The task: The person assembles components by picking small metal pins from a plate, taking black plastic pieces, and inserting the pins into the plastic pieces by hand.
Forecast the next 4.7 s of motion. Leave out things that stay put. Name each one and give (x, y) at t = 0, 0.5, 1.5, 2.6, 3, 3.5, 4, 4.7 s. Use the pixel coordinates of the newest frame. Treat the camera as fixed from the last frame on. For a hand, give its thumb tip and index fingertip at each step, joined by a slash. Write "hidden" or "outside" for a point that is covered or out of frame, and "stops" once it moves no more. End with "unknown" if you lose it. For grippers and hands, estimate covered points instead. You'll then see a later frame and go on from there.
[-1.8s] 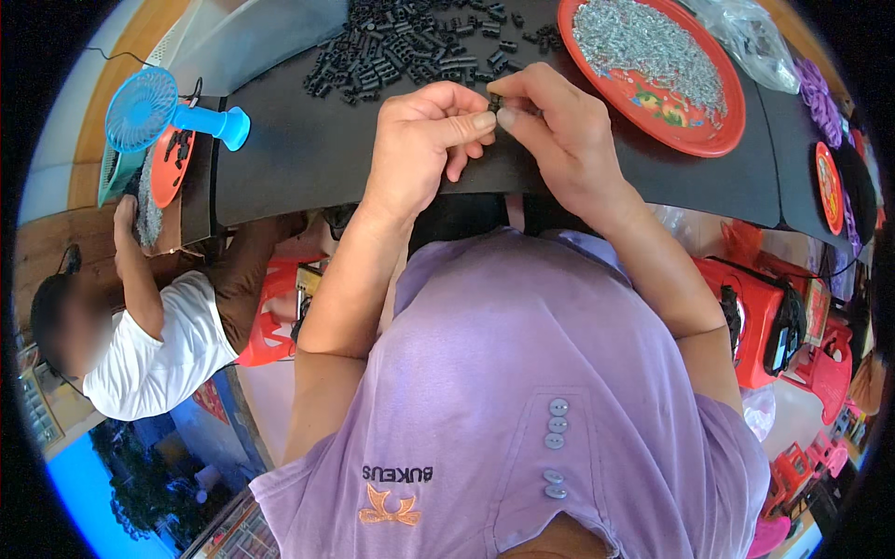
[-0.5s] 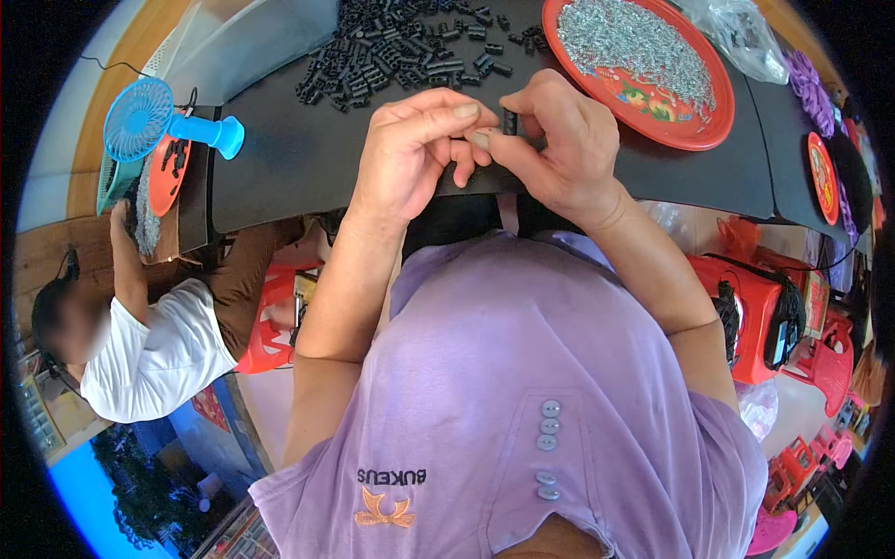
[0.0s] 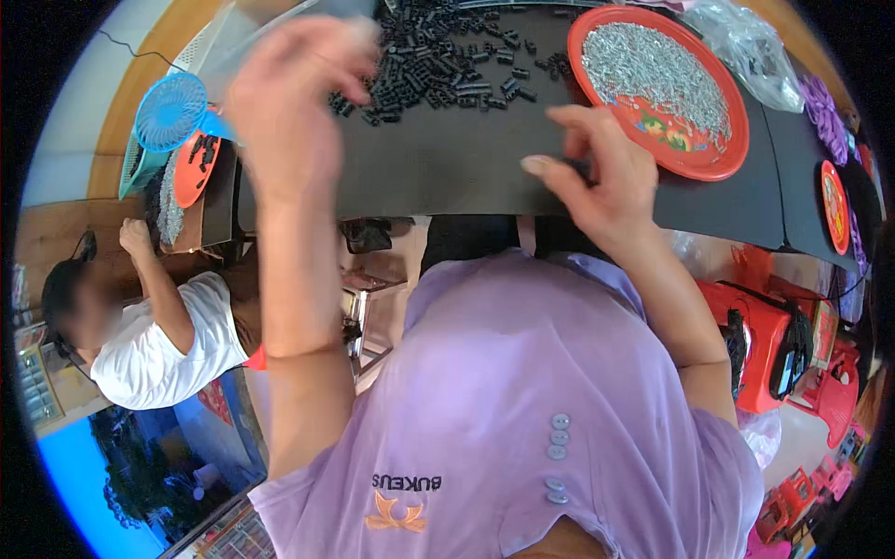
left hand: (348, 36)/(346, 32) (590, 228)/(529, 132) (280, 488)/(416, 115) unknown
right hand: (530, 162)/(550, 121) (587, 150)/(601, 132) (802, 290)/(835, 202) unknown

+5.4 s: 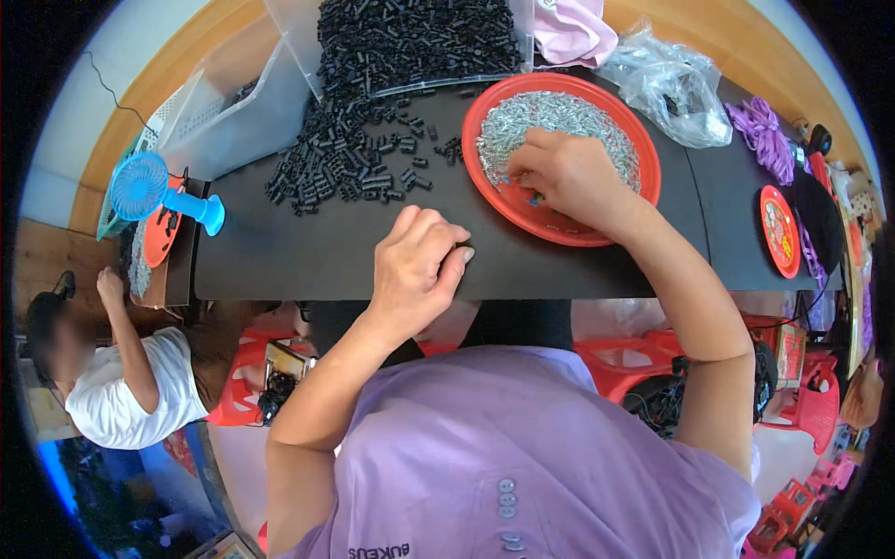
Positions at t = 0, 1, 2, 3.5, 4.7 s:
left hand: (461, 250)/(460, 240) (470, 252)/(466, 243) (465, 246)/(461, 241) (471, 335)/(471, 324) (409, 270)/(417, 264)
right hand: (526, 181)/(523, 173) (542, 181)/(544, 174) (530, 187)/(526, 175) (523, 189)/(527, 179) (551, 184)/(546, 177)

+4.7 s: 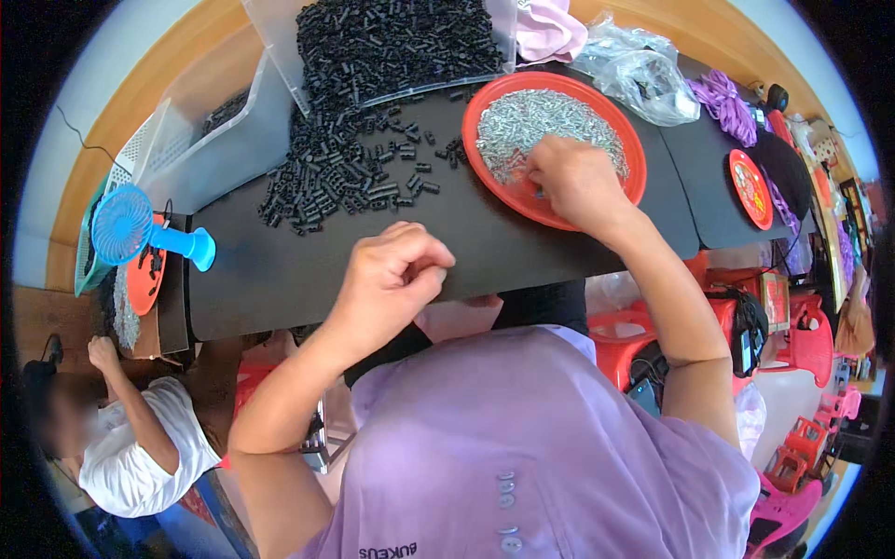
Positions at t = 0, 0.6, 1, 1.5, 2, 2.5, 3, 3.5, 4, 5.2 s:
small black plastic piece: (429, 187) (429, 187) (429, 187) (429, 187) (429, 187) (434, 194) (440, 203) (424, 230) hidden (429, 237)
small metal pin: hidden hidden hidden (472, 245) (435, 252) (451, 242) (465, 233) (429, 223) hidden hidden
left hand: (434, 273)/(442, 266) (457, 274)/(464, 271) (457, 275)/(464, 269) (461, 243)/(469, 246) (421, 252)/(431, 256) (422, 191)/(426, 182) (436, 201)/(440, 196) (420, 233)/(412, 196) (432, 254)/(420, 217) (430, 246)/(425, 239)
right hand: (546, 175)/(541, 169) (527, 187)/(524, 178) (527, 187)/(520, 177) (487, 249)/(478, 234) (438, 264)/(431, 245) (470, 240)/(469, 229) (474, 235)/(470, 226) (440, 220)/(436, 215) (442, 243)/(439, 229) (545, 198)/(540, 176)

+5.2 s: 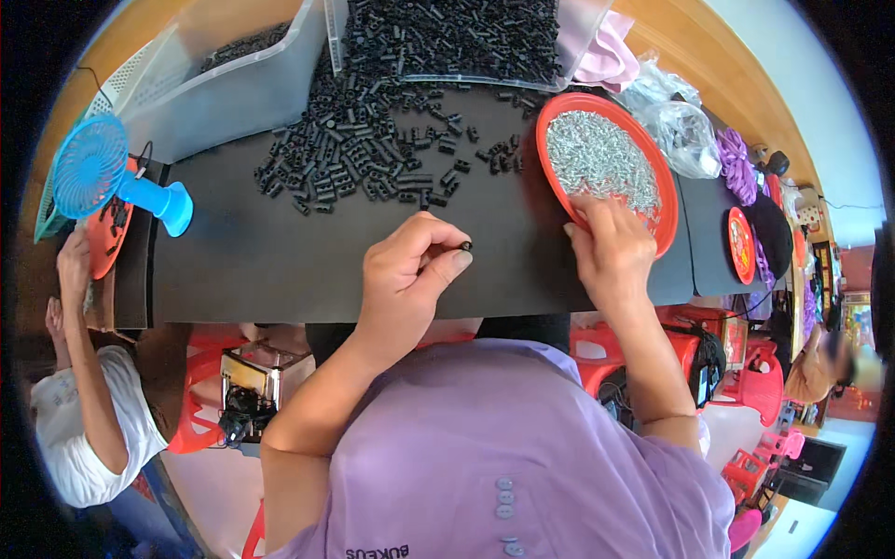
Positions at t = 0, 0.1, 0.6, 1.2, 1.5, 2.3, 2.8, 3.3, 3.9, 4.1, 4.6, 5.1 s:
small black plastic piece: (466, 247) (467, 247) (470, 252) (473, 253) (472, 251) (453, 227) (456, 237) (452, 244) (449, 244) (448, 244) (451, 240) (456, 233)
left hand: (462, 256)/(460, 249) (464, 258)/(461, 249) (466, 257)/(466, 254) (469, 260)/(466, 254) (471, 257)/(468, 255) (453, 232)/(450, 224) (454, 237)/(450, 227) (448, 237)/(447, 229) (445, 238)/(443, 232) (446, 236)/(443, 228) (443, 235)/(440, 226) (452, 235)/(448, 227)
right hand: (578, 227)/(581, 205) (590, 239)/(595, 219) (581, 244)/(586, 222) (503, 164)/(505, 154) (496, 156)/(492, 147) (475, 217)/(469, 206) (468, 228)/(464, 217) (461, 237)/(454, 221) (456, 226)/(455, 200) (455, 227)/(456, 215) (454, 224)/(453, 224) (465, 216)/(466, 213)

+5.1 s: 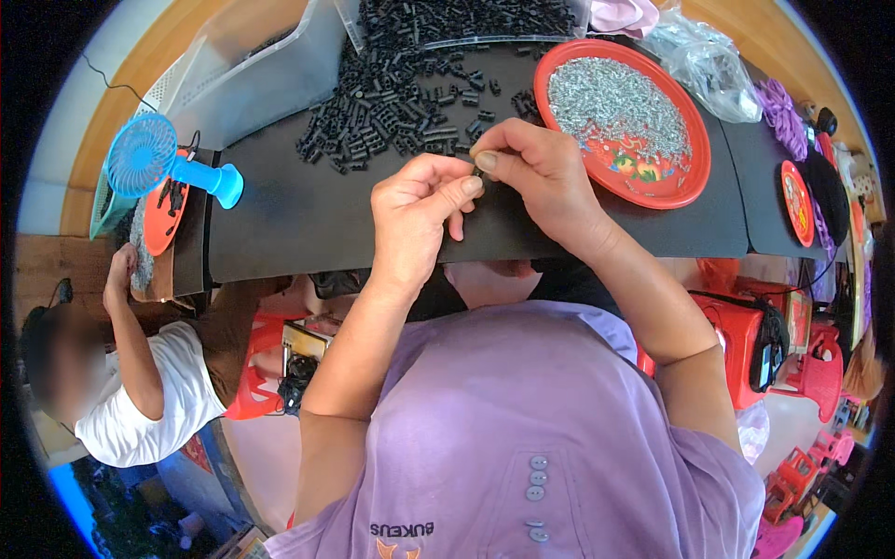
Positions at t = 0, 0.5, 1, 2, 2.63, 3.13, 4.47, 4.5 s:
right hand: (484, 158)/(486, 156) (480, 162)/(481, 163) (488, 160)/(492, 150) (481, 169)/(490, 156) (483, 167)/(488, 157) (514, 133)/(507, 141) (483, 167)/(486, 156) (484, 167)/(486, 156)

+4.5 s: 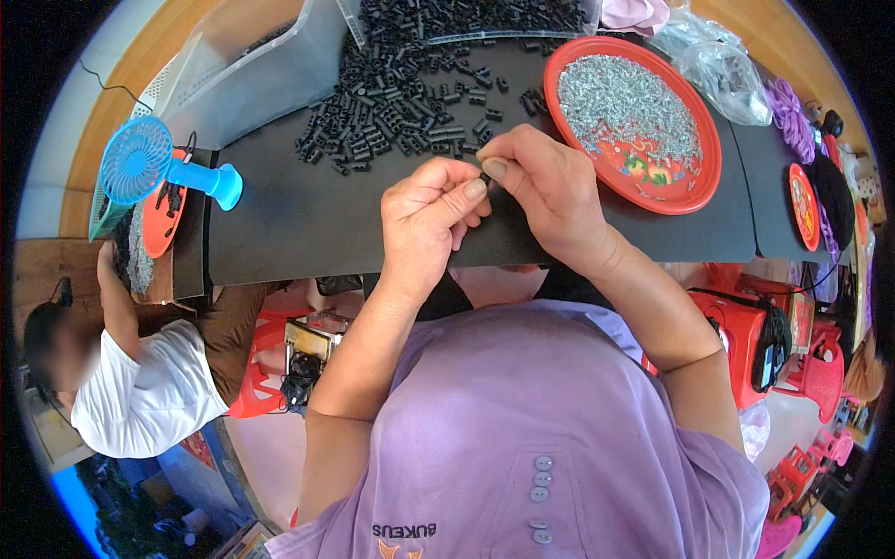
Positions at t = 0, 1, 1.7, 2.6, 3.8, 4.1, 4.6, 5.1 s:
small black plastic piece: (485, 179) (491, 183) (496, 190) (481, 174) (484, 179) (490, 183) (500, 191) hidden
left hand: (479, 178)/(482, 181) (493, 190)/(489, 189) (492, 193)/(492, 187) (476, 177)/(479, 176) (481, 182)/(481, 187) (481, 180)/(485, 184) (473, 175)/(487, 180) (412, 149)/(407, 153)
right hand: (493, 169)/(495, 158) (500, 173)/(501, 162) (512, 189)/(512, 174) (506, 164)/(488, 144) (482, 204)/(481, 163) (488, 197)/(492, 168) (493, 203)/(507, 184) (493, 221)/(497, 170)

